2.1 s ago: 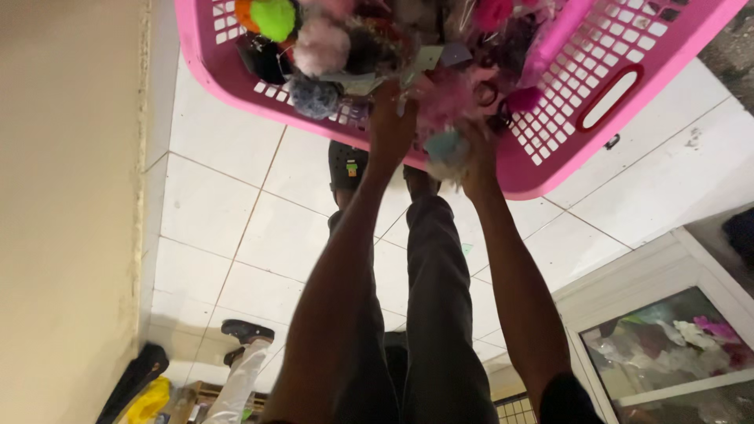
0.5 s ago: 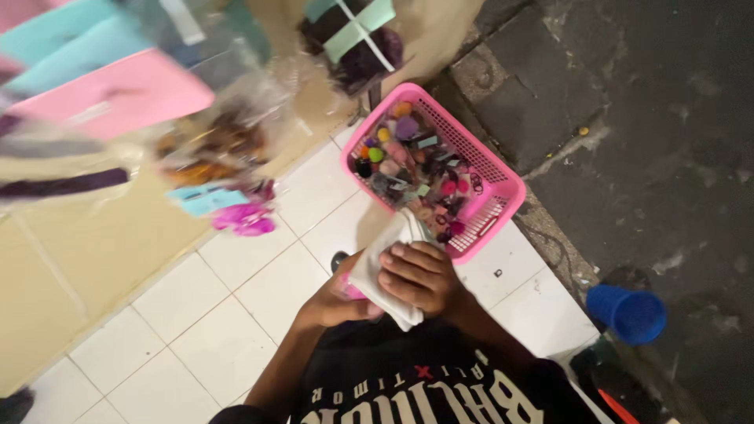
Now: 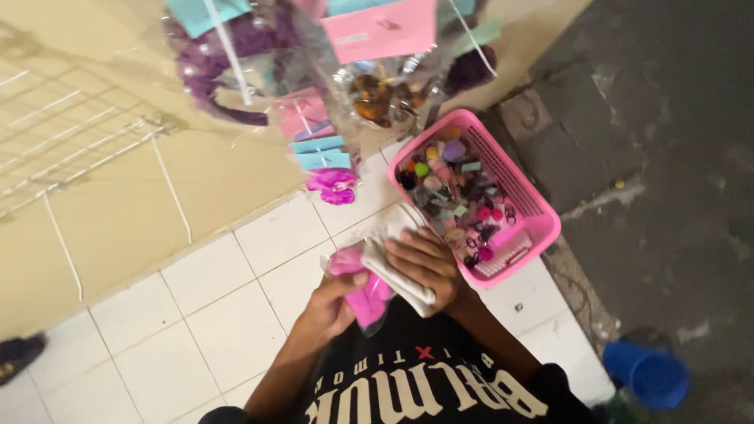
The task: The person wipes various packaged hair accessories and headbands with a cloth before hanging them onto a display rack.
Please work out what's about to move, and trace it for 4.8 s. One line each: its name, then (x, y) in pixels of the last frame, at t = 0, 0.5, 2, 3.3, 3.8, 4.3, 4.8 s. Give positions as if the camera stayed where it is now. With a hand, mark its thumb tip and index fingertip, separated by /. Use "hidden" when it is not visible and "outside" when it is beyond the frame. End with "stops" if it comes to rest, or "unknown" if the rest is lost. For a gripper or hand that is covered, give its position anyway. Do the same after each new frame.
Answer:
white wiping cloth: (398, 261) (415, 268) (463, 259) (443, 273) (515, 233) (489, 201) (483, 192)
bagged pink hair accessory with blue tag: (360, 283) (351, 296) (426, 236) (440, 216) (438, 199) (437, 203) (432, 188)
left hand: (365, 283)/(384, 252) (337, 284)/(376, 239) (383, 232)/(412, 181) (388, 208)/(413, 198) (368, 207)/(403, 181) (360, 211)/(397, 182) (370, 207)/(403, 180)
right hand: (401, 283)/(393, 256) (411, 290)/(408, 277) (448, 293)/(450, 276) (481, 230)/(448, 199) (464, 248)/(493, 201) (481, 227)/(500, 196) (477, 232)/(487, 184)

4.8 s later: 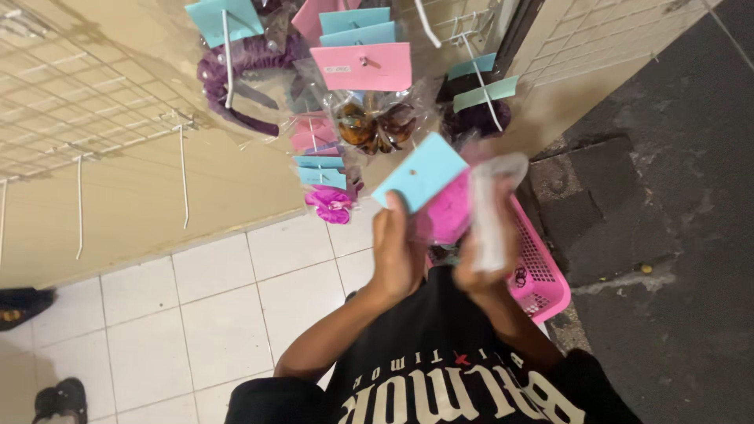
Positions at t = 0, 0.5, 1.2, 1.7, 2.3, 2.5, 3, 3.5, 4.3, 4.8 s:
white wiping cloth: (490, 210) (427, 227) (473, 252) (467, 270) (487, 251) (481, 269) (451, 270) (432, 266) (440, 267) (462, 264)
bagged pink hair accessory with blue tag: (441, 198) (457, 182) (468, 229) (481, 231) (463, 277) (455, 268) (436, 246) (418, 227) (412, 228) (436, 223)
left hand: (378, 206)/(414, 187) (402, 216)/(437, 211) (426, 255)/(447, 253) (459, 270)/(484, 244) (453, 280)/(480, 236) (466, 281)/(479, 236) (456, 279)/(471, 250) (395, 225)/(412, 202) (369, 231)/(389, 215) (400, 214)/(420, 231)
right hand: (478, 246)/(496, 204) (410, 241)/(409, 247) (465, 258)/(476, 240) (456, 293)/(460, 293) (492, 284)/(501, 246) (468, 293)/(485, 264) (444, 297)/(457, 290) (429, 292)/(429, 278) (447, 231)/(438, 217) (478, 228)/(464, 214)

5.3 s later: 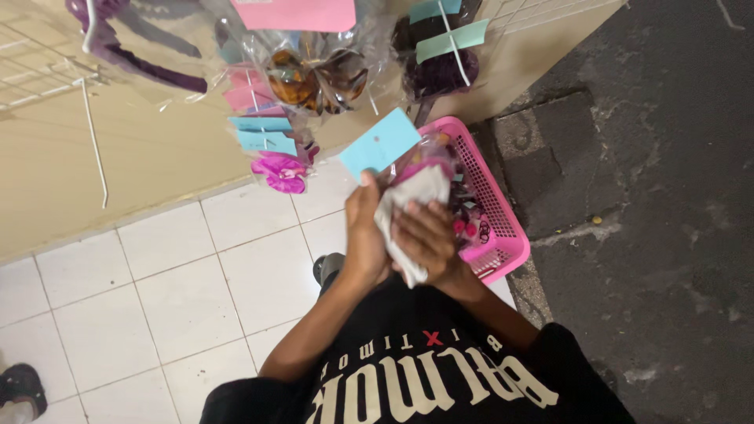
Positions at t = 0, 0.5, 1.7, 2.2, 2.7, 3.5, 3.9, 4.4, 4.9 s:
white wiping cloth: (410, 214) (410, 228) (364, 214) outside outside hidden hidden outside (537, 273)
bagged pink hair accessory with blue tag: (403, 165) (396, 182) (124, 117) hidden hidden hidden hidden hidden hidden
left hand: (364, 172)/(398, 174) (366, 189)/(393, 208) outside/(121, 19) unknown
right hand: (394, 263)/(391, 225) (393, 263)/(397, 230) (383, 173)/(364, 49) unknown

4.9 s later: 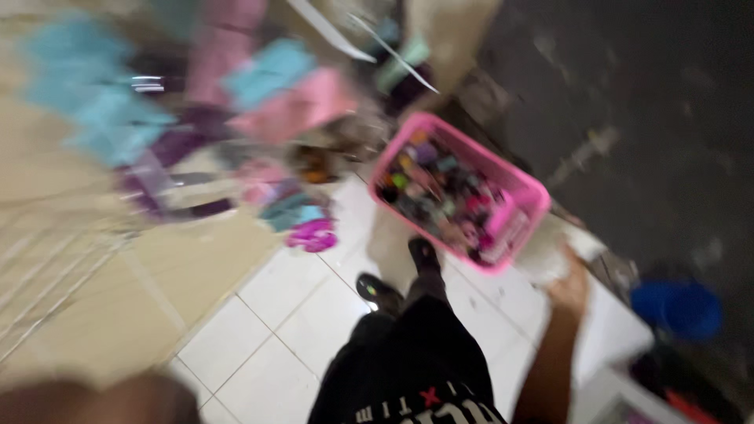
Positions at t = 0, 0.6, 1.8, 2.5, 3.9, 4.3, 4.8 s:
white wiping cloth: (547, 253) (506, 363) (442, 295) (478, 324) (437, 315) (431, 311) (337, 383)
bagged black hair accessory with blue tag: hidden hidden (439, 215) (475, 287) (420, 257) (367, 342) (319, 332)
left hand: (292, 225)/(268, 180) (395, 334)/(403, 314) (451, 221)/(444, 214) (453, 280)/(453, 283) (392, 308)/(387, 261) (339, 366)/(346, 325) (307, 391)/(325, 352)
right hand: (564, 248)/(550, 233) (506, 341)/(504, 341) (446, 292)/(444, 284) (493, 303)/(472, 302) (447, 269)/(434, 259) (432, 296)/(418, 286) (333, 386)/(331, 399)

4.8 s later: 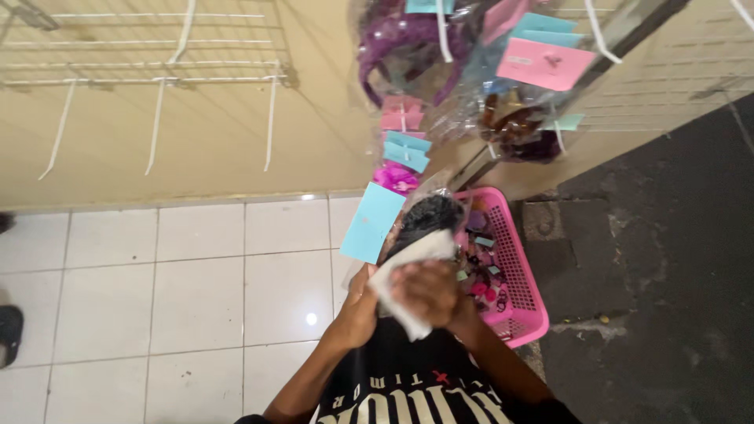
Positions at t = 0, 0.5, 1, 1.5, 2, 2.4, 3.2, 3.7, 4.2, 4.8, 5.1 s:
white wiping cloth: (410, 277) (384, 226) (410, 199) (377, 222) (360, 243) (369, 214) (383, 217) (424, 215) (434, 220) (411, 229) (401, 215)
bagged black hair accessory with blue tag: (415, 230) (370, 221) (346, 250) (332, 256) (316, 253) (315, 246) (318, 233) (352, 235) (358, 236) (348, 234) (365, 245)
left hand: (373, 264)/(395, 253) (348, 260)/(366, 233) (311, 268)/(339, 234) (294, 271)/(330, 243) (272, 254)/(305, 221) (258, 249)/(293, 217) (264, 244)/(299, 207) (290, 242)/(329, 204) (294, 241)/(334, 200) (299, 249)/(343, 217) (332, 270)/(353, 229)
right hand: (395, 279)/(402, 283) (371, 263)/(370, 245) (405, 216)/(397, 190) (363, 265)/(361, 245) (352, 273)/(351, 245) (357, 248)/(359, 225) (368, 239)/(381, 199) (410, 235)/(429, 196) (418, 242)/(443, 206) (389, 260)/(392, 243) (379, 254)/(399, 228)

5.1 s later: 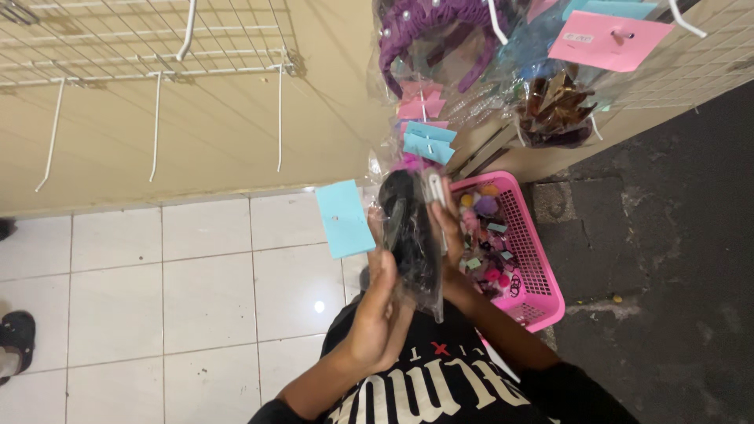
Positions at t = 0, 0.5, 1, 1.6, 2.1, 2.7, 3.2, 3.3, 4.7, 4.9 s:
white wiping cloth: (435, 198) (407, 278) (445, 240) (428, 216) (411, 253) (393, 272) (410, 242) (412, 243) (547, 244) (561, 252)
bagged black hair accessory with blue tag: (403, 230) (431, 208) (374, 214) (397, 238) (387, 229) (379, 228) (371, 233) (367, 243) (518, 209) (537, 213)
left hand: (383, 255)/(392, 212) (370, 248)/(348, 185) (320, 222)/(353, 195) (368, 248)/(390, 216) (354, 247)/(382, 217) (328, 246)/(365, 216) (327, 249)/(364, 217) (325, 250)/(359, 215) (480, 249)/(482, 200) (497, 254)/(499, 202)
right hand: (412, 238)/(434, 210) (435, 245)/(419, 232) (465, 231)/(450, 216) (404, 244)/(407, 230) (399, 288)/(396, 264) (386, 283)/(382, 274) (389, 272)/(388, 262) (386, 265)/(391, 254) (548, 266)/(543, 221) (567, 263)/(553, 226)

